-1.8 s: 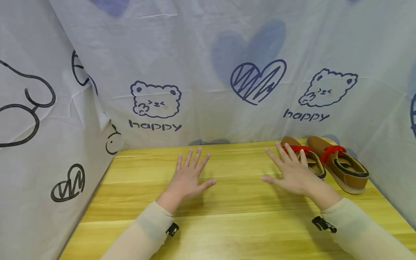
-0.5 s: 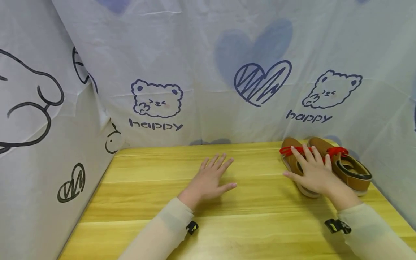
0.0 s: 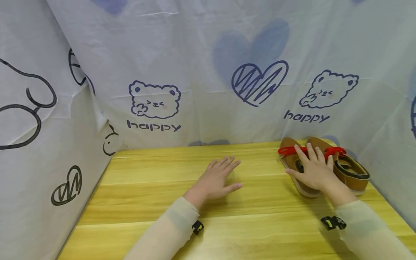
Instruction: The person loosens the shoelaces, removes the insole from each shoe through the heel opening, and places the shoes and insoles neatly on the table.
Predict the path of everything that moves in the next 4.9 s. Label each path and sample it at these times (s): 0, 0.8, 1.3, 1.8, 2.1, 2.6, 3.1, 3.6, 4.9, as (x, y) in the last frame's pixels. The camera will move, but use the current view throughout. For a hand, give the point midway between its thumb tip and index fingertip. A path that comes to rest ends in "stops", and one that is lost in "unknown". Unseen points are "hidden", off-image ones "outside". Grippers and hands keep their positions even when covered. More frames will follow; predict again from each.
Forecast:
brown shoe: (296, 166) (296, 166) (296, 166) (301, 170) (301, 169) (294, 171) (288, 174) (282, 179) (269, 191)
red shoelace: (291, 151) (291, 151) (291, 151) (291, 151) (294, 152) (288, 154) (283, 159) (277, 165) (260, 177)
left hand: (238, 170) (247, 172) (255, 173) unknown
right hand: (285, 154) (288, 151) (291, 151) (293, 158) (294, 159) (292, 161) (287, 166) (281, 172) (264, 180)

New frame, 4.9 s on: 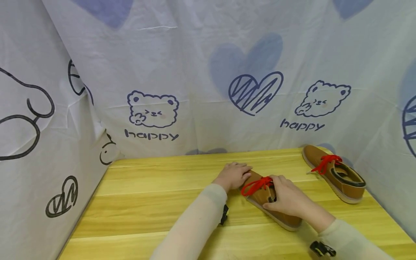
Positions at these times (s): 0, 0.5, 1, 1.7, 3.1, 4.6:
brown shoe: (266, 199) (258, 197) (247, 194) (239, 193) (232, 194) (226, 197)
red shoelace: (258, 185) (251, 184) (241, 185) (233, 185) (225, 188) (220, 191)
left hand: (248, 169) (239, 170) (227, 172) (218, 175) (208, 186) unknown
right hand: (262, 188) (254, 185) (244, 184) (238, 184) (244, 184) (238, 186)

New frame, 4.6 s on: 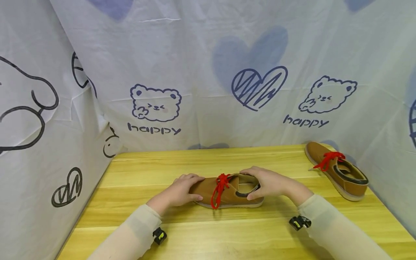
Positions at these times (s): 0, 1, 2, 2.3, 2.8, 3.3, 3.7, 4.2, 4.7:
red shoelace: (221, 186) (221, 186) (221, 186) (221, 186) (222, 183) (227, 179) (226, 177) (223, 181) (223, 181)
right hand: (240, 182) (236, 173) (217, 174) (219, 176) (222, 168) (233, 148) (248, 147) (233, 159) (219, 168)

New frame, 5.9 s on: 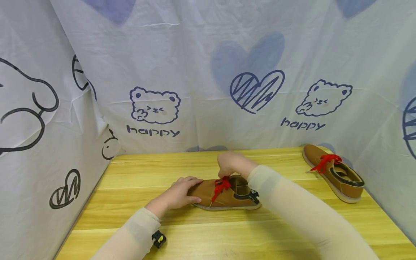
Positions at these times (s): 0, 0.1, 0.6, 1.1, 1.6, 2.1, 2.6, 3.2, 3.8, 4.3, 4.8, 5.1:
red shoelace: (222, 186) (223, 185) (225, 178) (222, 181) (222, 181) (220, 186) (219, 189) (221, 181) (228, 174) (234, 173) (238, 174) (230, 177)
right hand: (221, 171) (222, 169) (232, 146) (232, 156) (224, 171) (219, 179) (219, 183) (222, 174) (233, 154) (254, 133) (268, 124) (251, 143)

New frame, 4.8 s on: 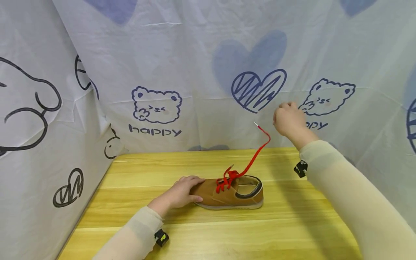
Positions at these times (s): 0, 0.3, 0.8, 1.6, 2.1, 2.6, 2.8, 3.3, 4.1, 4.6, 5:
red shoelace: (240, 173) (232, 177) (232, 177) (229, 176) (232, 169) (234, 164) (233, 162) (232, 160) (220, 178) stops
right hand: (269, 123) (253, 143) (238, 166) (234, 167) (234, 149) (235, 135) (235, 131) (231, 118) (223, 157) (222, 173) (222, 175)

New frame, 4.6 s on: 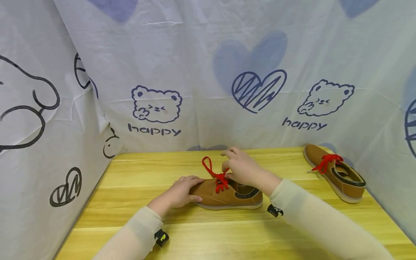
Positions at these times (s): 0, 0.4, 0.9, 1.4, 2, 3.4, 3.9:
red shoelace: (219, 178) (219, 178) (220, 176) (224, 174) (226, 173) (231, 167) (238, 164)
right hand: (222, 173) (221, 175) (225, 171) (229, 167) (234, 162) (237, 134) (259, 126)

